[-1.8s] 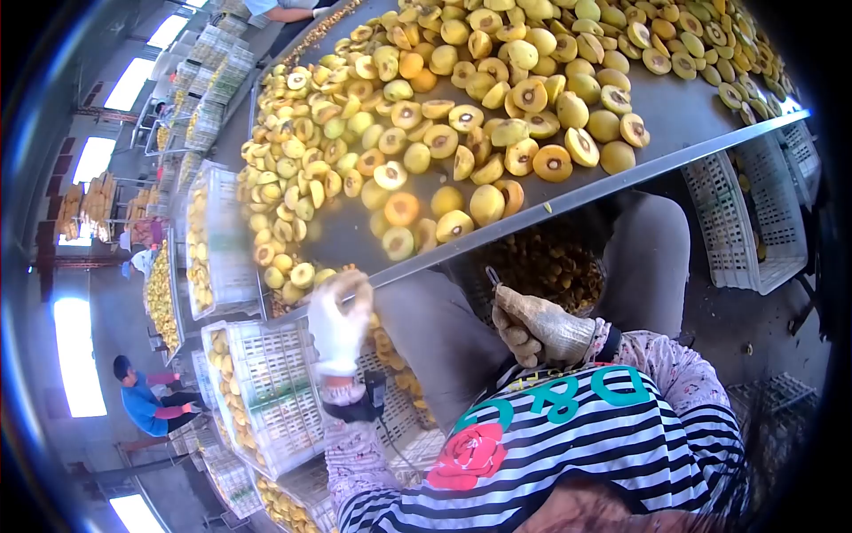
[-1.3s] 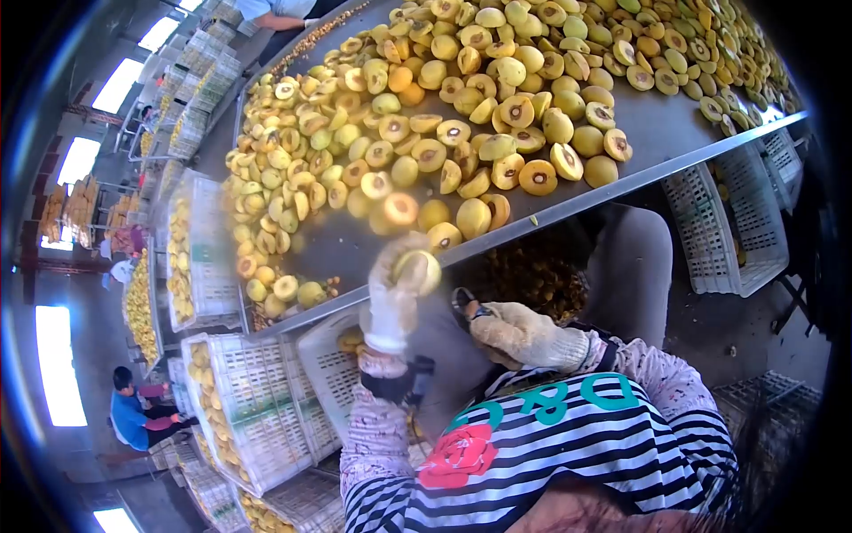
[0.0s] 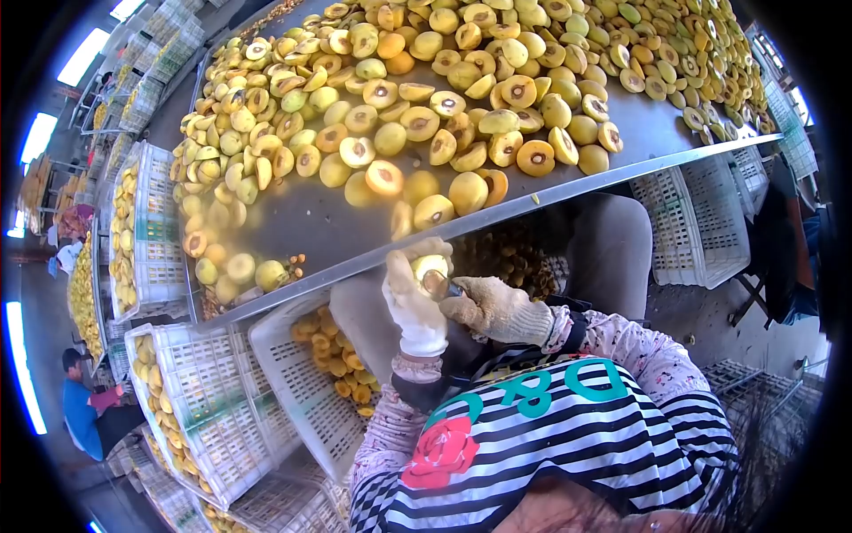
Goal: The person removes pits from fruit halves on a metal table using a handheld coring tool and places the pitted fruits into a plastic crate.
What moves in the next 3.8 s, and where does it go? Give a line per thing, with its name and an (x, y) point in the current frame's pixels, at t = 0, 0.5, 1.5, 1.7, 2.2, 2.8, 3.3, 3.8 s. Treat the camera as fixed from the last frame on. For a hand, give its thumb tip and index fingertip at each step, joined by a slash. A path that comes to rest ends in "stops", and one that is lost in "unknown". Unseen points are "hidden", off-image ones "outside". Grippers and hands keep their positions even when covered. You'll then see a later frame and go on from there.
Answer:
metal loop coring tool: (450, 288) (467, 288) (472, 300) (454, 307) (449, 297) (501, 270) (471, 273) (449, 296)
greenish-yellow peach half: (430, 273) (463, 264) (465, 278) (451, 287) hidden hidden hidden hidden
yellow peach half: (401, 220) (401, 220) (401, 220) (401, 220) (401, 220) (405, 213) (453, 252) (432, 268)
left hand: (391, 251)/(431, 246) (436, 241)/(466, 230) (444, 240)/(460, 210) (439, 245)/(463, 221) (328, 301)/(324, 282) (413, 213)/(403, 198) (408, 230)/(453, 228) (414, 250)/(434, 226)
right hand: (440, 304)/(444, 307) (467, 307)/(469, 330) (460, 313)/(476, 332) (453, 321)/(474, 349) (471, 303)/(491, 337) (508, 292)/(497, 299) (464, 294)/(467, 292) (442, 309)/(453, 331)

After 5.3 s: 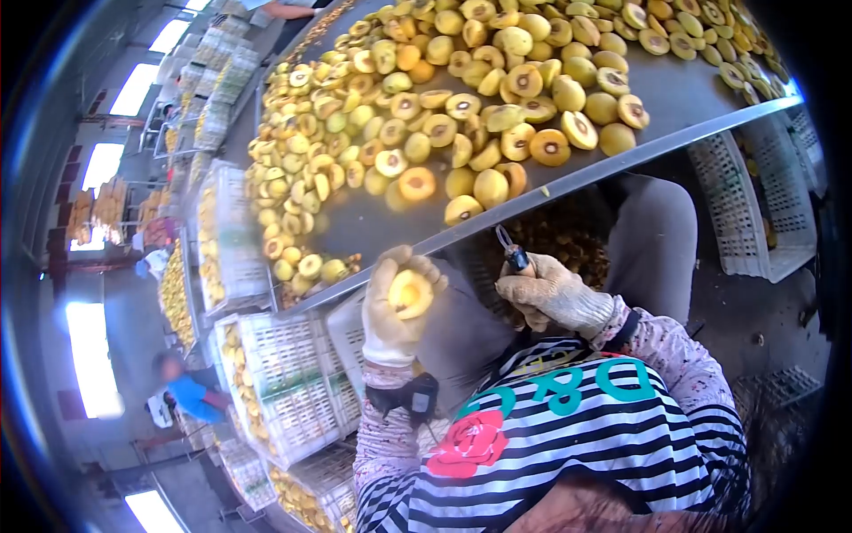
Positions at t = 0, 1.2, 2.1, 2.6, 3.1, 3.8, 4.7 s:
metal loop coring tool: (511, 251) (462, 280) (473, 290) (496, 281) (490, 261) (455, 280) hidden
orange peach half: (417, 184) (449, 262) (458, 266) (494, 254) hidden hidden hidden
yellow peach half: (398, 196) (398, 196) (398, 196) (398, 196) (398, 196) (435, 270) (449, 266)
left hand: (383, 261)/(404, 252) (406, 251)/(428, 237) (423, 238)/(450, 223) (461, 214)/(495, 197) (388, 227)/(389, 214) (403, 248)/(413, 245) (415, 247)/(455, 259)
right hand: (502, 287)/(514, 292) (450, 297)/(464, 294) (455, 308)/(468, 302) (517, 265)/(524, 315) (499, 272)/(507, 307) (446, 296)/(456, 304) (454, 294)/(470, 322)

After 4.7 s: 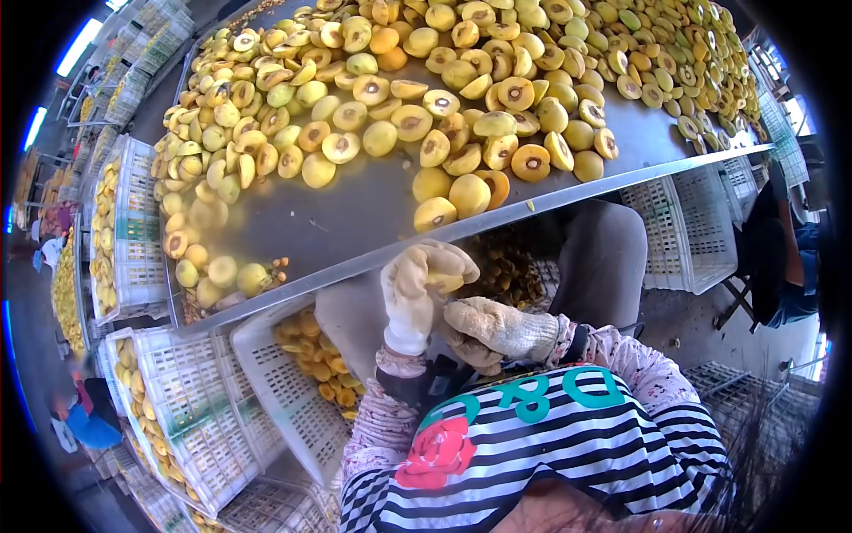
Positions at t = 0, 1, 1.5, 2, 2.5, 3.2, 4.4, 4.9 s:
metal loop coring tool: hidden (487, 261) (529, 258) (466, 282) (442, 287) (454, 300) hidden hidden
yellow peach half: (443, 278) (355, 308) hidden hidden hidden hidden hidden hidden
yellow peach half: (434, 215) (434, 215) (450, 204) (441, 264) (423, 271) (437, 280) hidden (461, 284)
left hand: (414, 253)/(457, 271) (358, 304)/(351, 266) (463, 211)/(437, 196) (401, 244)/(435, 233) (395, 252)/(425, 251) (425, 245)/(447, 242) (456, 260)/(451, 227) (488, 281)/(483, 276)
right hand: (447, 312)/(463, 343) (497, 274)/(496, 315) (530, 277)/(531, 309) (462, 302)/(454, 305) (431, 309)/(446, 295) (444, 320)/(456, 309) (460, 311)/(465, 306) (459, 319)/(457, 322)

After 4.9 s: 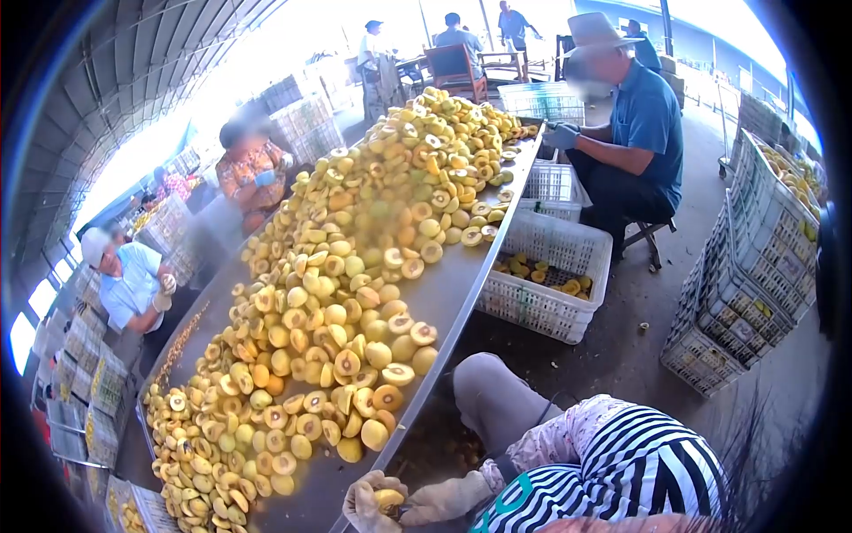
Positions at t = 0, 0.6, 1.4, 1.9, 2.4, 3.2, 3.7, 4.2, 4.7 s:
metal loop coring tool: hidden hidden (405, 501) (399, 463) (405, 454) (394, 469) (382, 496) (374, 511) (381, 508)
yellow peach half: (387, 500) (384, 507) (388, 485) (368, 491) outside hidden hidden hidden hidden
yellow peach half: (282, 484) (282, 484) (282, 484) (282, 484) (282, 484) (310, 500) (361, 499) (343, 509) (359, 508)
left hand: (393, 490)/(394, 488) (374, 485)/(383, 473) (356, 466)/(378, 452) (349, 480)/(355, 471) outside (325, 501)/(307, 489) (327, 499)/(336, 480) (325, 512)/(329, 497) (331, 504)/(347, 491)
right hand: (398, 517)/(410, 518) (387, 504)/(405, 520) (410, 484)/(439, 506) (408, 464)/(427, 484) (416, 458)/(435, 477) (404, 476)/(429, 488) (386, 503)/(403, 511) (371, 525)/(384, 529) (379, 524)/(385, 510)

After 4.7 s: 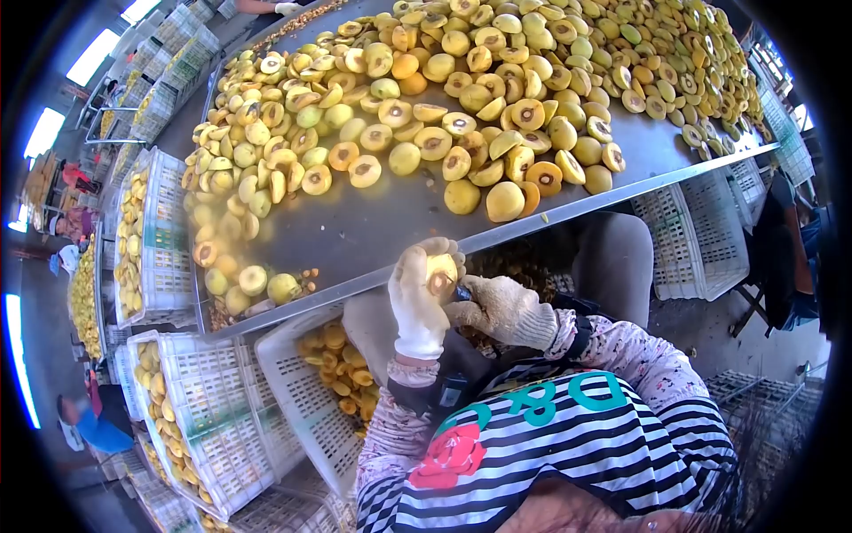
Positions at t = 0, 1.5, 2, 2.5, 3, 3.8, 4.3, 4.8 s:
metal loop coring tool: (459, 290) (464, 310) (464, 299) (504, 283) (540, 260) (467, 297) (455, 299) (465, 306)
yellow peach half: (441, 274) (467, 288) (473, 277) (431, 312) hidden hidden hidden hidden
yellow peach half: (462, 197) (462, 197) (462, 197) (462, 197) (460, 185) (452, 277) (438, 280) (455, 282)
left hand: (415, 249)/(442, 245) (448, 266)/(463, 240) (452, 247)/(464, 218) (421, 287)/(412, 263) (476, 199)/(451, 164) (429, 262)/(454, 251) (406, 261)/(436, 253) (426, 267)/(457, 259)
right hand: (447, 310)/(456, 294) (469, 310)/(488, 343) (470, 299)/(482, 341) (514, 279)/(524, 323) (543, 271)/(541, 309) (456, 312)/(457, 312) (442, 314)/(440, 310) (453, 323)/(448, 326)

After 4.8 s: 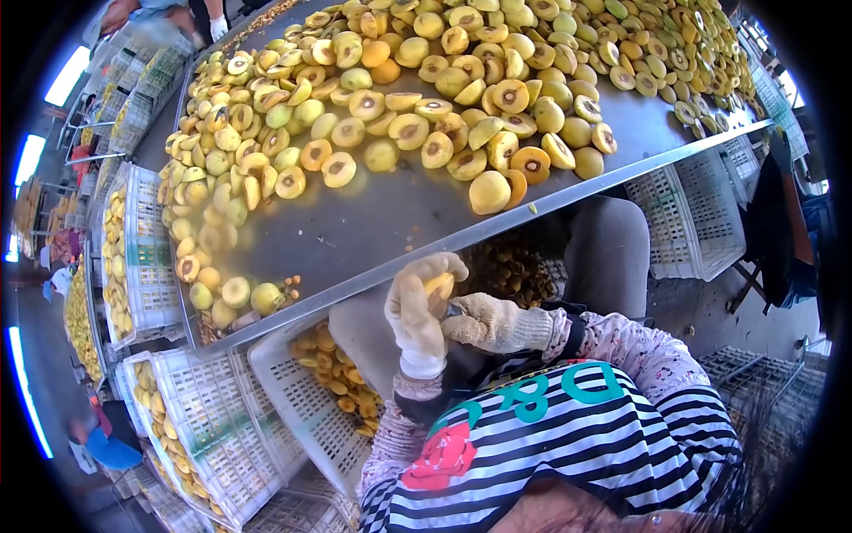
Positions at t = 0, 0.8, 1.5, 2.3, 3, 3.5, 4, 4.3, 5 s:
metal loop coring tool: (451, 309) (469, 293) (536, 249) (438, 302) (445, 314) (477, 282) (563, 234) (492, 288) (449, 309)
yellow peach half: (438, 288) (383, 317) hidden hidden hidden hidden hidden hidden hidden
yellow peach half: (489, 192) (489, 192) (479, 203) (414, 284) (436, 294) hidden hidden hidden hidden
orange-yellow peach half: (514, 187) (514, 187) (514, 187) (514, 187) (514, 187) (514, 187) (520, 190) (478, 271) (431, 293)
left hand: (404, 277)/(438, 264) (379, 296)/(395, 291) (474, 192)/(476, 173) (388, 281)/(407, 259) (410, 266)/(438, 250) (401, 281)/(396, 265) (536, 185)/(527, 172) (452, 247)/(476, 242) (401, 269)/(420, 246)
right hand: (439, 330)/(436, 330) (477, 305)/(497, 339) (537, 272)/(537, 302) (425, 320)/(425, 320) (467, 299)/(480, 346) (485, 296)/(494, 328) (557, 255)/(549, 279) (488, 306)/(478, 306) (433, 329)/(432, 321)

